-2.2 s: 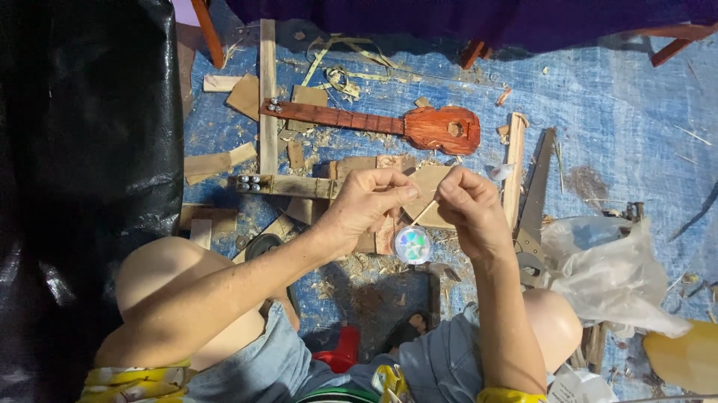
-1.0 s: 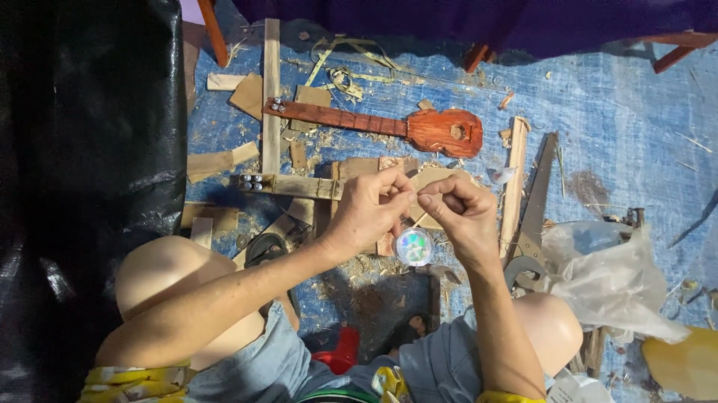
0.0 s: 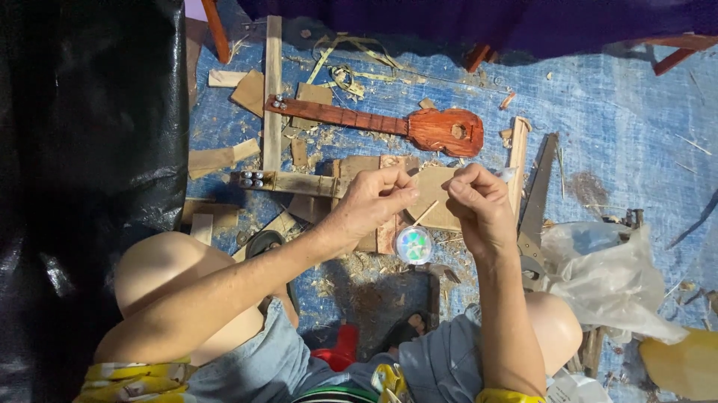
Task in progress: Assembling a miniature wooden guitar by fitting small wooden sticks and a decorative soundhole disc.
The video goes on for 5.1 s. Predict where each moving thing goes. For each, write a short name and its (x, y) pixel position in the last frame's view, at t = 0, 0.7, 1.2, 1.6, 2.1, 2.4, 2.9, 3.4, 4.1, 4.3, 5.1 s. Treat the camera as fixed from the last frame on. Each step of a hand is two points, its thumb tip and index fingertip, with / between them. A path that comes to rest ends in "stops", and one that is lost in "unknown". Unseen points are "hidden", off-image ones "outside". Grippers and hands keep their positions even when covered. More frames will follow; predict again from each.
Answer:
small thin wooden stick: (425, 213) (425, 213) (427, 208) (433, 191) (446, 156) (423, 138) (431, 135) (404, 171) (400, 158) (399, 170) (380, 145)
left hand: (413, 192)/(414, 197) (442, 178)/(441, 180) (420, 215)/(425, 207) (415, 209)/(415, 217) (433, 175)/(431, 135) (427, 162)/(404, 109) (400, 191)/(400, 188) (399, 171)/(407, 167) (390, 172)/(396, 174) (392, 172)/(397, 174) (390, 163)/(396, 156)
right hand: (454, 183)/(454, 187) (443, 190)/(448, 189) (508, 188)/(511, 189) (507, 184)/(509, 189) (485, 184)/(488, 190) (422, 192)/(427, 189) (449, 167)/(453, 165) (441, 195)/(447, 199) (471, 170)/(471, 178) (483, 161)/(480, 174) (438, 164)/(434, 180)

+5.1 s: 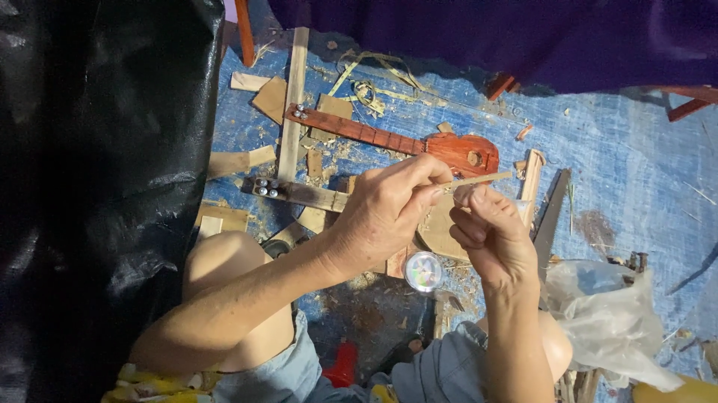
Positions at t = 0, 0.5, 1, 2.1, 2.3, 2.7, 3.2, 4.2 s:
small thin wooden stick: (471, 180) (460, 161) (452, 154) (423, 113) (422, 115) (420, 111) (412, 102) (400, 87)
round clear spool of line with holographic label: (423, 271) (423, 271) (423, 271) (423, 271) (427, 268) (429, 269) (426, 267) (440, 281)
left hand: (440, 189)/(449, 183) (425, 168)/(449, 151) (424, 167)/(439, 161) (395, 125)/(407, 118) (395, 127)/(409, 119) (393, 124)/(407, 116) (385, 119)/(399, 104) (378, 102)/(388, 97)
right hand: (477, 192)/(470, 207) (450, 203)/(448, 219) (450, 202)/(444, 216) (445, 238)/(450, 256) (460, 247)/(451, 256) (474, 233)/(466, 249) (482, 277)/(485, 292) (489, 298)/(492, 309)

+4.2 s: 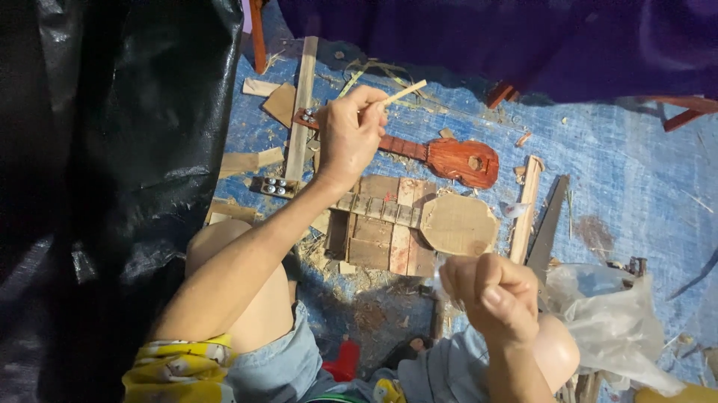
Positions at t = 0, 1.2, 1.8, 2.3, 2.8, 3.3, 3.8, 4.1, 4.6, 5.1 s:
small thin wooden stick: (402, 93) (446, 167) (451, 178) (454, 182) (453, 187) (447, 187) (452, 185) (472, 182) (453, 198) (443, 188)
left hand: (381, 107)/(391, 103) (424, 162)/(430, 162) (441, 189)/(448, 184) (444, 192)/(448, 204) (448, 199)/(450, 182) (445, 193)/(441, 192) (450, 209)/(454, 202) (443, 208)/(442, 175) (443, 191)/(443, 193) (433, 197)/(441, 179)
right hand: (487, 294)/(491, 306) (537, 199)/(547, 146) (471, 190)/(465, 186) (476, 192)/(470, 195) (475, 199)/(470, 204) (465, 196)/(466, 196) (474, 193)/(464, 202) (492, 191)/(484, 198) (457, 208)/(452, 214) (464, 197)/(458, 203)

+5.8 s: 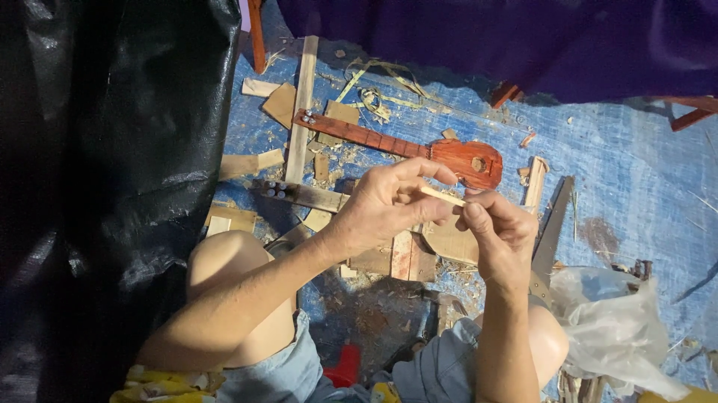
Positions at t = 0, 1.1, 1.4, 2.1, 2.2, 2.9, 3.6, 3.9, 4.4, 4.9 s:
small thin wooden stick: (443, 196) (435, 175) (426, 178) (417, 164) (418, 166) (430, 167) (435, 162) (444, 165) (447, 172) (423, 186)
left hand: (447, 208)/(453, 178) (428, 177)/(437, 167) (426, 177)/(437, 171) (415, 162)/(425, 157) (419, 166)/(429, 159) (420, 175)/(430, 169) (414, 176)/(430, 182) (437, 192)/(444, 181) (438, 188)/(444, 185) (409, 148)/(417, 154)
right hand: (467, 203)/(459, 210) (474, 201)/(483, 185) (470, 192)/(475, 188) (475, 187)/(478, 173) (473, 186)/(476, 179) (471, 182)/(474, 174) (442, 188)/(435, 193) (455, 183)/(448, 193) (447, 186)/(443, 197) (428, 204)/(430, 205)

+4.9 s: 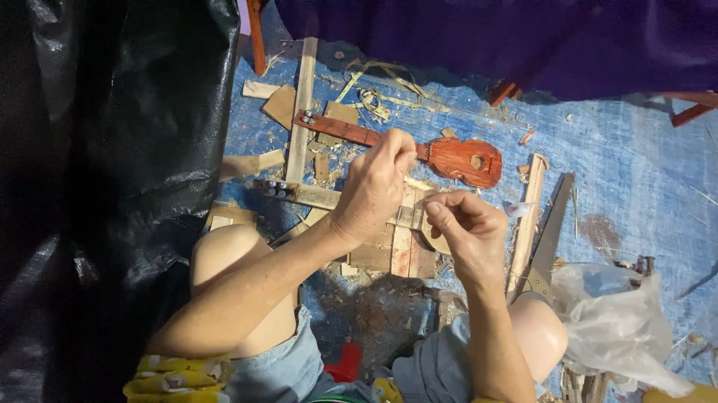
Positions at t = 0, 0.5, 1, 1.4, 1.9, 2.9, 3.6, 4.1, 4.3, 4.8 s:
small thin wooden stick: (421, 185) (416, 182) (413, 174) (438, 174) (433, 190) (446, 200) (444, 161) (433, 147) (435, 150) (443, 189)
left hand: (405, 147)/(413, 153) (388, 126)/(397, 132) (374, 114)/(381, 121) (393, 130)/(396, 142) (415, 158)/(423, 167) (405, 134)/(408, 137) (427, 188)/(432, 186) (417, 165)/(428, 152) (411, 165)/(403, 122) (426, 191)/(455, 177)
right hand: (426, 202)/(428, 203) (421, 219)/(425, 225) (434, 215)/(436, 223) (492, 184)/(488, 190) (478, 183)/(481, 195) (501, 195)/(499, 207) (484, 195)/(479, 204) (465, 178)/(463, 191) (471, 181)/(475, 168) (454, 191)/(451, 182)

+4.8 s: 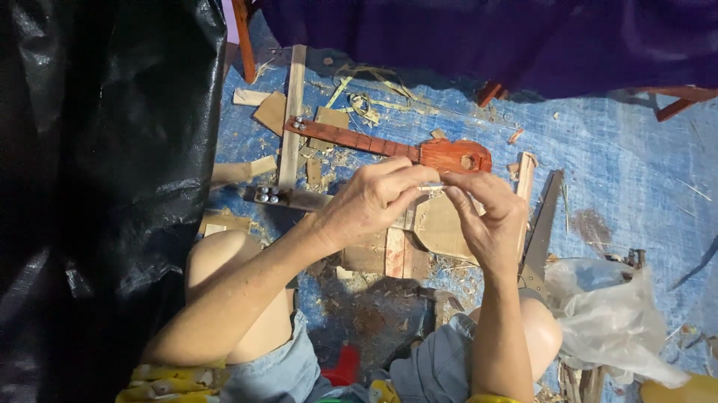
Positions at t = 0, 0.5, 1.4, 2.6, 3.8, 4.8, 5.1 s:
small thin wooden stick: (432, 187) (433, 184) (485, 167) (435, 183) (445, 183) (461, 176) (485, 164)
left hand: (415, 190)/(442, 175) (448, 229)/(454, 168) (437, 214)/(446, 231) (453, 203)/(455, 178) (440, 195)/(449, 205) (434, 192)/(439, 217) (432, 195)/(434, 220)
right hand: (443, 189)/(439, 180) (455, 190)/(450, 190) (505, 179)/(490, 180) (457, 194)/(460, 185) (471, 193)/(464, 208) (478, 194)/(471, 196) (500, 183)/(494, 189)

